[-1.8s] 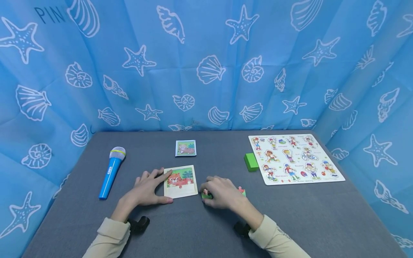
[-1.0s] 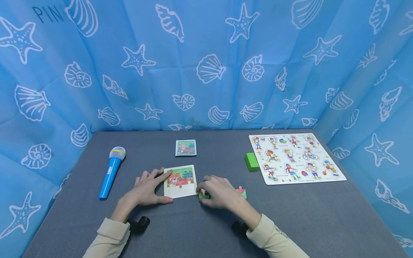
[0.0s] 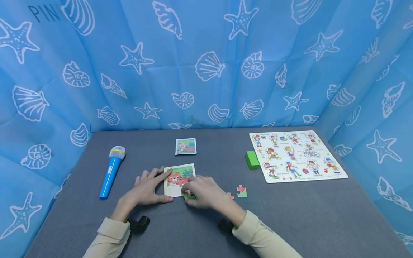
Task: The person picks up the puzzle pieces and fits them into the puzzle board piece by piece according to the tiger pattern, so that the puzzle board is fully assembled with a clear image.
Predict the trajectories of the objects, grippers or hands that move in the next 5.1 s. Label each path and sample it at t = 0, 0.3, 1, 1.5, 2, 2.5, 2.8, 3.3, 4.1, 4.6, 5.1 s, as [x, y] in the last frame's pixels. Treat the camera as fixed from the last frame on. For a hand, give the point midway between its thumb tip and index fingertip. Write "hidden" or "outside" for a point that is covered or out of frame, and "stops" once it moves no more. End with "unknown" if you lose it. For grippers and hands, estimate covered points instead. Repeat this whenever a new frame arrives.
green and orange puzzle piece: [189, 196] [186, 195] [172, 188] [171, 188] [171, 190] stops
right hand: [189, 198] [185, 198] [173, 191] [174, 188] [176, 190] [175, 191] [175, 192] [176, 190] [185, 191] [185, 191] [198, 185]

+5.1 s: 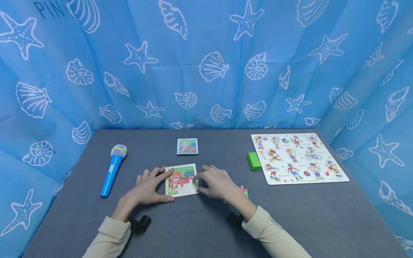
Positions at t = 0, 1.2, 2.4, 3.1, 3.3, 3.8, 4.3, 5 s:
green and orange puzzle piece: [225, 201] [225, 197] [225, 198] [225, 198] [224, 198] [217, 195] [202, 191] [189, 192]
right hand: [199, 186] [226, 200] [226, 200] [226, 199] [225, 199] [217, 195] [202, 193] [190, 194]

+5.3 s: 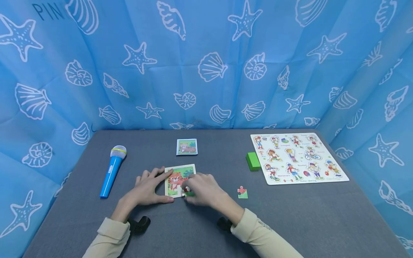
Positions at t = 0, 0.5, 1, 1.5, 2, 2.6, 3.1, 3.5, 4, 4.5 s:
green and orange puzzle piece: [188, 192] [181, 188] stops
right hand: [188, 194] [181, 190] [181, 190] [182, 191] [182, 192] [184, 192] [187, 193] [192, 193] [195, 192] [199, 191]

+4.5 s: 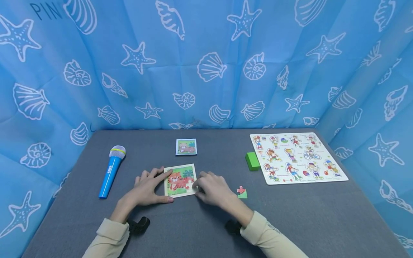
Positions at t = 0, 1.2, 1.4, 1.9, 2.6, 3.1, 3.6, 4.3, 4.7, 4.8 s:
right hand: [198, 191] [232, 192] [232, 193] [235, 196] [242, 192] [242, 192] [240, 191] stops

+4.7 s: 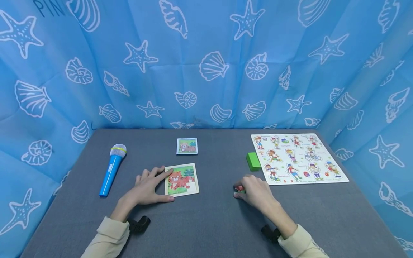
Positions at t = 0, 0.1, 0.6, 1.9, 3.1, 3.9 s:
green and orange puzzle piece: [239, 188] [240, 188] [235, 188] [190, 183] [189, 187] hidden
right hand: [239, 192] [239, 192] [234, 189] [189, 185] [191, 191] unknown

